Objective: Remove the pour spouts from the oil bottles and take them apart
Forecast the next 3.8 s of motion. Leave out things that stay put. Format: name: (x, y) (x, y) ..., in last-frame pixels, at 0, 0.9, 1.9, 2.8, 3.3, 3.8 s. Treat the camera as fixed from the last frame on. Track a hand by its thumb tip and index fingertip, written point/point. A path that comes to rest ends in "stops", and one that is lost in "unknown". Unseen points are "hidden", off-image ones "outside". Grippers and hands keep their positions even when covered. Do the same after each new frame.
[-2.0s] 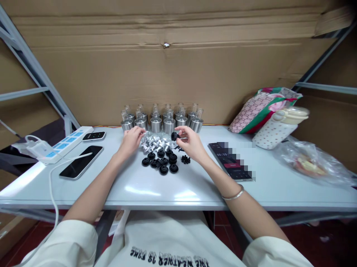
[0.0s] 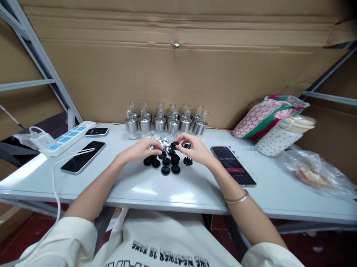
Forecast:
black round spout cap: (174, 145) (168, 153) hidden hidden hidden hidden
left hand: (161, 152)/(161, 153) (152, 148)/(154, 151) (160, 158)/(161, 156) (164, 157)/(165, 158) (163, 160)/(164, 161) (161, 160)/(162, 162)
right hand: (177, 146)/(176, 144) (168, 159)/(165, 160) (161, 166)/(159, 147) (173, 157)/(169, 158) (172, 160)/(169, 162) (175, 166)/(172, 155)

